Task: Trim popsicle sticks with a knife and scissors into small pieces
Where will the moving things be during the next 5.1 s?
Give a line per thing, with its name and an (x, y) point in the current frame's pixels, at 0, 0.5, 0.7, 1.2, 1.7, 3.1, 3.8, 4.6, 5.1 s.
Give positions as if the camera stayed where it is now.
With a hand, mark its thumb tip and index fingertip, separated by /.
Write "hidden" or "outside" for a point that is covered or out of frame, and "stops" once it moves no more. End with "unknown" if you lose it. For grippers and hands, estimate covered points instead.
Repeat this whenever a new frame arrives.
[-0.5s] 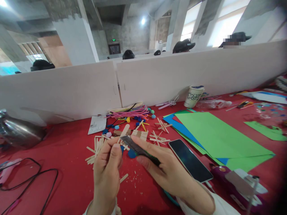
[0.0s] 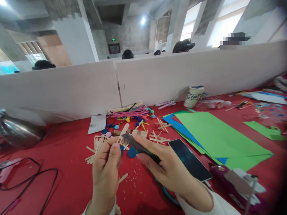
green utility knife: (142, 149) (141, 149) (141, 149) (140, 153) (140, 153) (139, 153) (142, 157) (142, 151) (144, 145)
left hand: (117, 142)/(120, 142) (119, 142)/(121, 144) (119, 141)/(120, 143) (118, 143)/(119, 150) (119, 143)/(119, 149) (118, 141)/(119, 148) (117, 144)/(118, 145) (118, 145)/(114, 154) (119, 145)/(115, 156)
right hand: (141, 157)/(130, 136) (142, 156)/(129, 135) (141, 156)/(129, 136) (141, 159)/(128, 138) (142, 159)/(129, 138) (140, 159)/(128, 138) (134, 163)/(135, 143) (137, 157)/(141, 151) (140, 150)/(143, 142)

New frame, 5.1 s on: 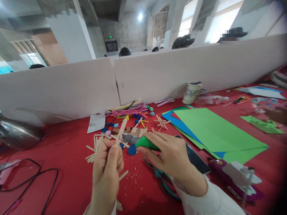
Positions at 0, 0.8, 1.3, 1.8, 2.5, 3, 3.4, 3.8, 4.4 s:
green utility knife: (143, 142) (141, 145) (140, 148) (140, 146) (142, 144) (156, 131) (153, 132) (155, 136) (149, 140)
wooden popsicle stick: (121, 133) (122, 132) (121, 132) (122, 132) (122, 132) (133, 136) (140, 147) (143, 147) (141, 151)
left hand: (118, 143)/(114, 154) (118, 141)/(116, 152) (117, 141)/(115, 149) (117, 141)/(116, 147) (118, 141)/(117, 149) (127, 143)/(127, 149) (137, 144)/(137, 148) (143, 149)/(138, 154) (141, 153)/(145, 155)
right hand: (139, 147)/(142, 139) (138, 150)/(142, 143) (135, 154)/(141, 149) (135, 153)/(140, 144) (137, 149)/(141, 143) (141, 138)/(144, 134) (141, 140)/(145, 144) (143, 143)/(146, 146) (146, 148)/(149, 150)

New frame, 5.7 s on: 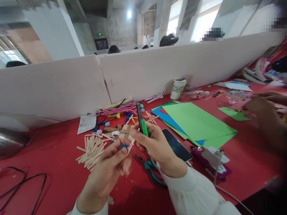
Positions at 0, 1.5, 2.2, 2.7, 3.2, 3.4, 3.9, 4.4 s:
green utility knife: (143, 125) (127, 140) (142, 125) (136, 127) (140, 124) (136, 128) (127, 140) (131, 136)
wooden popsicle stick: (130, 146) (108, 131) (113, 131) (125, 138) (127, 139) (116, 131) (108, 129) (108, 130)
left hand: (129, 146)/(131, 147) (105, 141)/(107, 139) (110, 141)/(110, 139) (124, 143)/(124, 143) (126, 145)/(127, 148) (117, 140)/(117, 141) (107, 142)/(110, 140) (106, 141)/(110, 143)
right hand: (129, 131)/(133, 135) (119, 147)/(131, 142) (130, 132)/(136, 134) (124, 134)/(128, 133) (129, 131)/(129, 125) (124, 139)/(129, 126) (121, 151)/(125, 135) (122, 145)/(128, 131)

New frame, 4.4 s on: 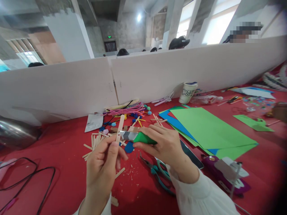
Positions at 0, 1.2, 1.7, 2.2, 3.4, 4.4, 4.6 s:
green utility knife: (141, 138) (142, 136) (141, 140) (141, 141) (139, 143) (137, 143) (135, 141)
left hand: (117, 140)/(120, 143) (117, 141)/(120, 141) (115, 138)/(119, 139) (114, 139)/(118, 139) (114, 139)/(118, 139) (112, 138)/(116, 135) (112, 137)/(115, 136)
right hand: (133, 146)/(138, 132) (135, 146)/(139, 135) (141, 136)/(138, 143) (141, 137)/(140, 147) (139, 140)/(143, 151) (135, 150)/(130, 138) (135, 146)/(132, 134)

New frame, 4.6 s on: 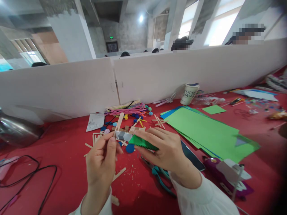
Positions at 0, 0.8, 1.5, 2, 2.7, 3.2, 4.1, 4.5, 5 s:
green utility knife: (137, 140) (138, 140) (148, 133) (154, 125) (156, 127) (152, 133) (150, 136) (150, 137) (150, 134)
wooden popsicle stick: (118, 126) (117, 127) (118, 127) (137, 141) (139, 148) (138, 144) (137, 141) (138, 143) (139, 144)
left hand: (114, 136)/(117, 135) (113, 138)/(117, 137) (115, 137)/(118, 137) (133, 145)/(133, 147) (125, 142)/(126, 153) (133, 146)/(135, 145) (124, 143)/(126, 150) (133, 144)/(134, 147) (136, 147)/(136, 155)
right hand: (137, 145)/(134, 134) (138, 143)/(136, 133) (145, 140)/(144, 128) (140, 132)/(144, 133) (146, 133)/(147, 138) (141, 136)/(147, 142) (139, 140)/(147, 145) (139, 141)/(144, 145) (140, 140)/(143, 144)

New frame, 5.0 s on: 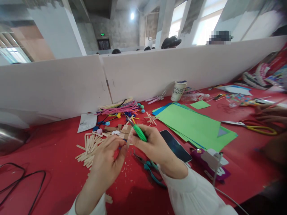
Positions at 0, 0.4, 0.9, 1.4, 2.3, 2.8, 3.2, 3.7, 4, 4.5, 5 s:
green utility knife: (138, 131) (141, 123) (137, 124) (129, 141) stops
wooden popsicle stick: (128, 142) (127, 145) (118, 130) (107, 129) (109, 128) (108, 129) (110, 128) stops
left hand: (125, 144)/(126, 153) (116, 139)/(117, 148) (116, 139)/(118, 140) (103, 136)/(105, 135) (105, 138)/(107, 137) (104, 137)/(107, 137) stops
right hand: (128, 138)/(132, 141) (131, 129)/(134, 133) (128, 131)/(131, 124) (124, 145)/(132, 155) (124, 145)/(131, 154) (124, 144)/(131, 154) (124, 145)/(132, 155) (123, 146)/(132, 155) (123, 146)/(130, 156) (122, 145)/(126, 154) (123, 147)/(130, 154)

